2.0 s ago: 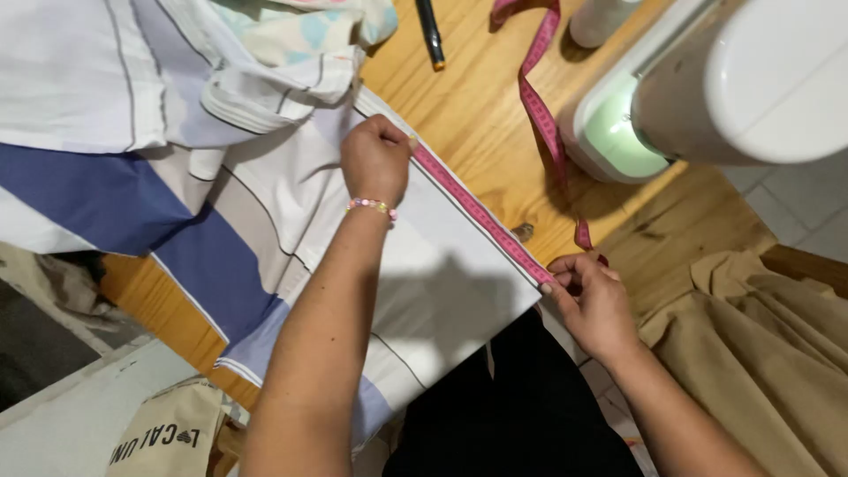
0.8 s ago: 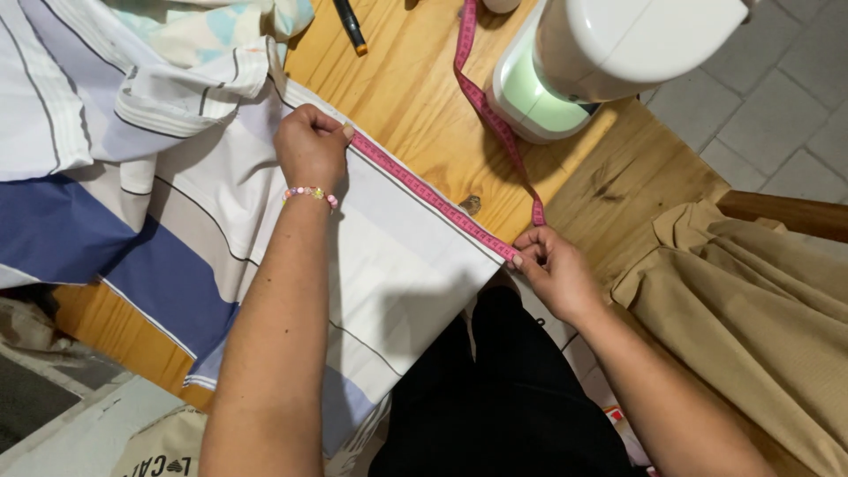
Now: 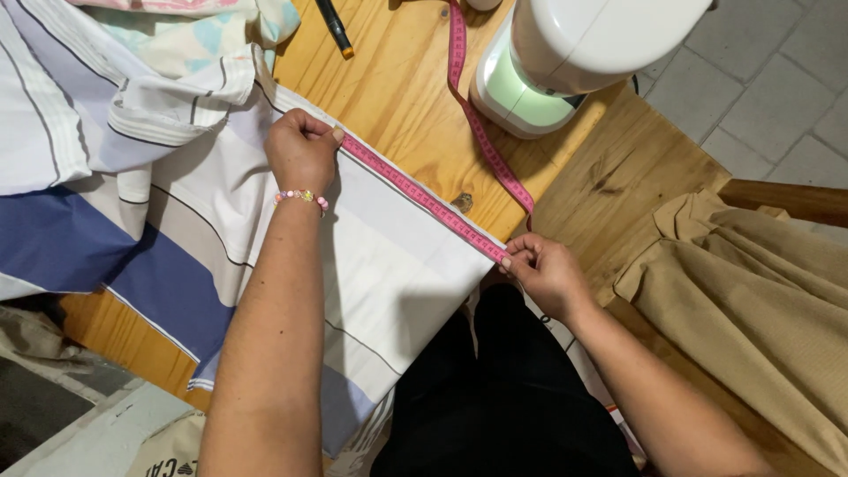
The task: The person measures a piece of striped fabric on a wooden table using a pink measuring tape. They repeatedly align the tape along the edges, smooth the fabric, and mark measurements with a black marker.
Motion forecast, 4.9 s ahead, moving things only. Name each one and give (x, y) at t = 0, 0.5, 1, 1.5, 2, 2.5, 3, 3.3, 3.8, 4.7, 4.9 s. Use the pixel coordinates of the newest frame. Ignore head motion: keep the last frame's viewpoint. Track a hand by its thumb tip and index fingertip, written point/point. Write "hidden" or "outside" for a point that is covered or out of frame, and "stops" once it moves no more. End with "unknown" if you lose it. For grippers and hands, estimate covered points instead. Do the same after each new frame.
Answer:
striped fabric: (249, 238) (249, 238) (249, 238) (249, 238) (273, 243) (301, 243) (272, 248) (268, 258) (288, 262) (257, 235) (127, 176)
pink measuring tape: (470, 236) (470, 238) (471, 213) (385, 76) (372, 17) stops
left hand: (338, 136)/(330, 136) (338, 135)/(330, 134) (338, 130)/(332, 127) (262, 45)/(253, 41) (240, 427)/(220, 417) (313, 437)/(303, 441) (318, 426)/(316, 434) (314, 442)/(316, 445) (317, 462)/(315, 461) (202, 415)/(213, 397) outside
right hand: (504, 263)/(503, 255) (502, 266)/(504, 264) (508, 213)/(510, 204) (422, 110)/(413, 69) (460, 233)/(474, 216) (494, 222)/(491, 211) (483, 213)/(488, 207) (483, 223)/(488, 213) (521, 237)/(527, 234) (393, 167)/(401, 168) outside

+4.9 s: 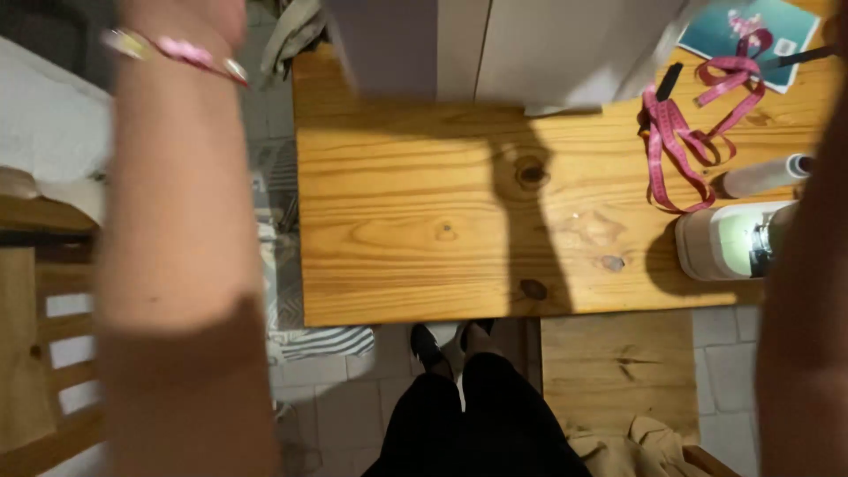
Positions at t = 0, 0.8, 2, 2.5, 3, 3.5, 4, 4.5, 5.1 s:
striped fabric: (497, 46) (483, 148) (476, 164) (472, 171) (468, 162) (467, 154) (485, 124) stops
pink measuring tape: (689, 126) (689, 126) (689, 126) (689, 126) (689, 126) (689, 126) (736, 87) (730, 112) (686, 168)
left hand: (284, 16)/(275, 19) (355, 266)/(347, 259) (417, 280)/(380, 219) (411, 298)/(370, 247) (412, 304)/(384, 235) (407, 236)/(368, 189) (432, 189)/(412, 163) (546, 145)/(552, 130) (602, 185)/(602, 186)
right hand: (758, 27)/(758, 23) (612, 269)/(625, 263) (580, 253)/(635, 213) (578, 289)/(621, 244) (547, 287)/(592, 234) (581, 207)/(620, 167) (671, 92)/(699, 83) (666, 118)/(681, 121) (614, 237)/(611, 240)

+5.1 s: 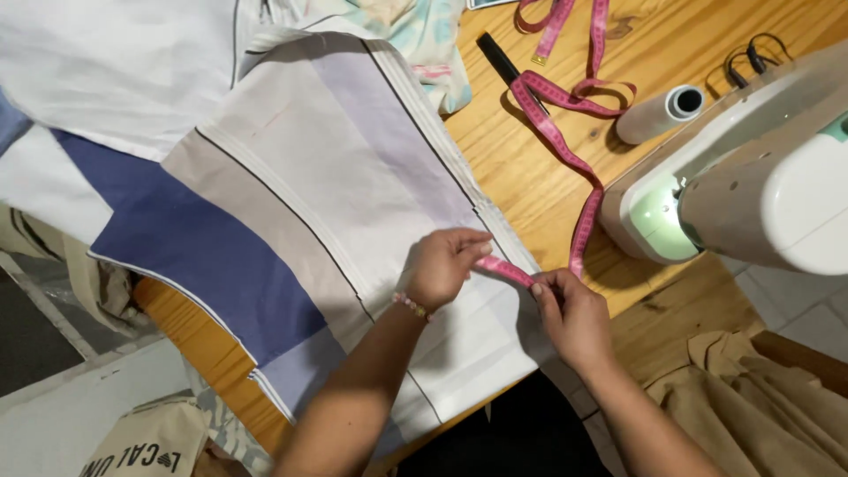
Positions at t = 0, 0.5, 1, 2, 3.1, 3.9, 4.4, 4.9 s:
pink measuring tape: (570, 152) (571, 161) (573, 160) (574, 168) (598, 269) (601, 282) (606, 281) (614, 283)
left hand: (487, 247)/(490, 238) (488, 230)/(493, 217) (504, 256)/(499, 218) (474, 243)/(486, 206) (472, 251)/(491, 216) (473, 247)/(492, 217) stops
right hand: (535, 287)/(535, 287) (521, 255)/(523, 267) (526, 253)/(525, 264) (536, 265)/(538, 276) (574, 356)/(563, 367) (570, 351)/(562, 356) (573, 353)/(565, 350) (578, 360)/(570, 351)

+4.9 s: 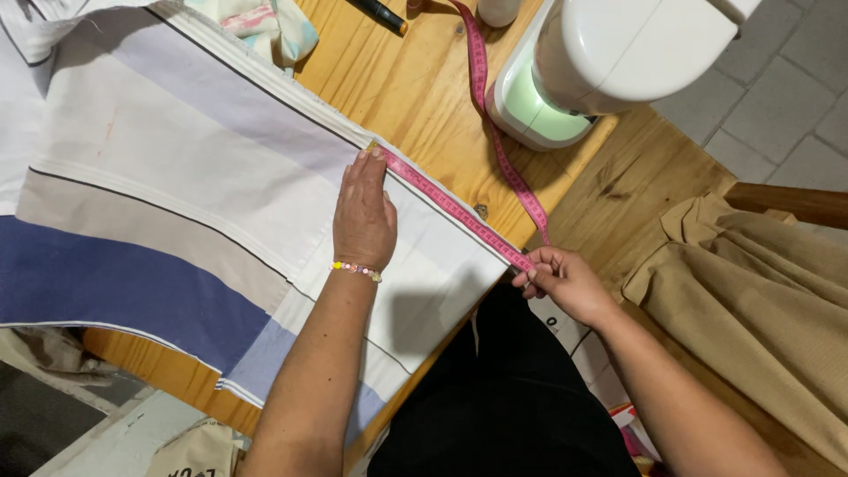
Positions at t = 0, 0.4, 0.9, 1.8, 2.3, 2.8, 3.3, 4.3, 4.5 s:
striped fabric: (252, 219) (252, 219) (252, 219) (268, 259) (279, 251) (287, 245) (261, 266) (237, 238) (237, 238)
pink measuring tape: (514, 186) (509, 182) (324, 29) (333, 84) stops
left hand: (381, 193)/(383, 160) (382, 187)/(384, 156) (285, 260)/(263, 229) (184, 385)/(190, 385) (271, 398)/(259, 394) (330, 436)/(330, 442) (352, 384)/(289, 377) (299, 346)/(232, 339) (308, 348)/(230, 336)
right hand: (529, 274)/(520, 267) (535, 269)/(527, 266) (371, 42)/outside (361, 126)/(348, 114) (428, 218)/(428, 187) (497, 239)/(511, 232) (420, 299)/(386, 259) (358, 274)/(328, 212) (363, 239)/(333, 195)

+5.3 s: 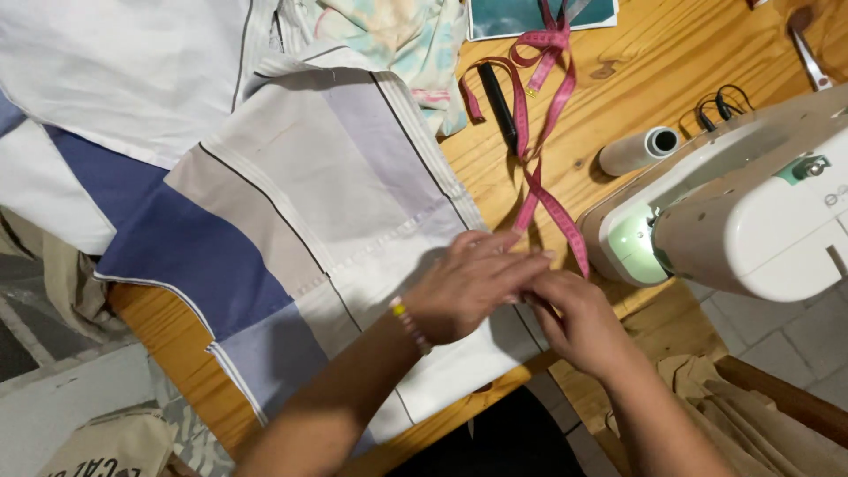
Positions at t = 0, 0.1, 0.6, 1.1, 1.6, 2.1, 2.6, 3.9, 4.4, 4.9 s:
pink measuring tape: (537, 179) (536, 186) (539, 174) (570, 155) (558, 139) (545, 215) (548, 164) (568, 162) (570, 148) (569, 147)
left hand: (525, 302)/(552, 256) (530, 307)/(534, 280) (474, 181)/(470, 186) (541, 146)/(549, 152) (539, 159)/(538, 169) (573, 132)/(606, 116) (612, 56)/(612, 68) (466, 216)/(478, 209) (464, 237)/(474, 214) (479, 253)/(487, 206)
right hand: (530, 303)/(514, 289) (553, 307)/(536, 290) (588, 322)/(574, 305) (553, 323)/(548, 291) (563, 323)/(559, 297) (564, 324)/(565, 300) (544, 310)/(543, 295) (508, 278)/(517, 256) (497, 258)/(496, 232) (503, 256)/(505, 230)

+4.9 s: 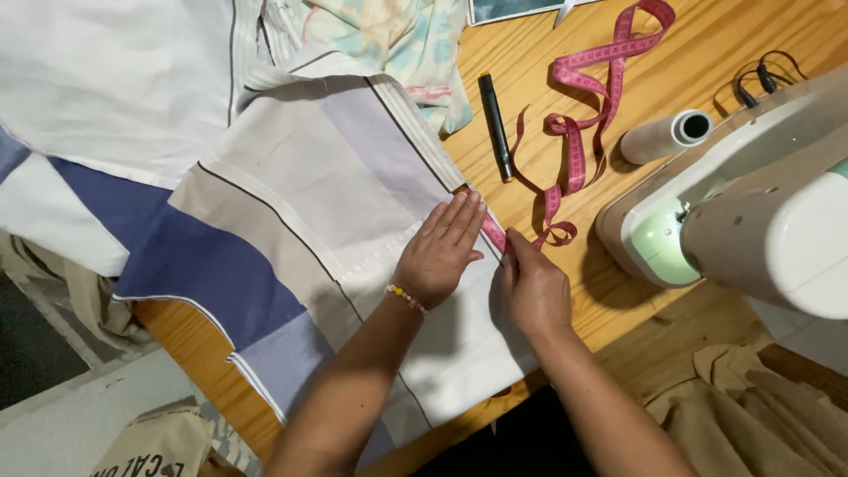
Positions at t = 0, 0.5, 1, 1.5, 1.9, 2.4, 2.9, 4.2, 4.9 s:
pink measuring tape: (572, 143) (572, 141) (572, 144) (581, 179) (571, 240) (560, 265) (566, 270) (568, 272) (556, 236)
left hand: (484, 256)/(488, 208) (483, 254)/(485, 204) (483, 252)/(486, 204) (480, 246)/(486, 203) (474, 242)/(483, 202) (475, 243)/(479, 206) (473, 241)/(477, 207) (471, 240)/(476, 206) (466, 203)/(479, 151)
right hand: (508, 260)/(510, 231) (507, 258)/(513, 230) (508, 258)/(514, 231) (552, 303)/(556, 300) (579, 337)/(580, 344) (567, 353)/(568, 376) (568, 355)/(564, 375) (581, 358)/(581, 375) (576, 276)/(565, 256)

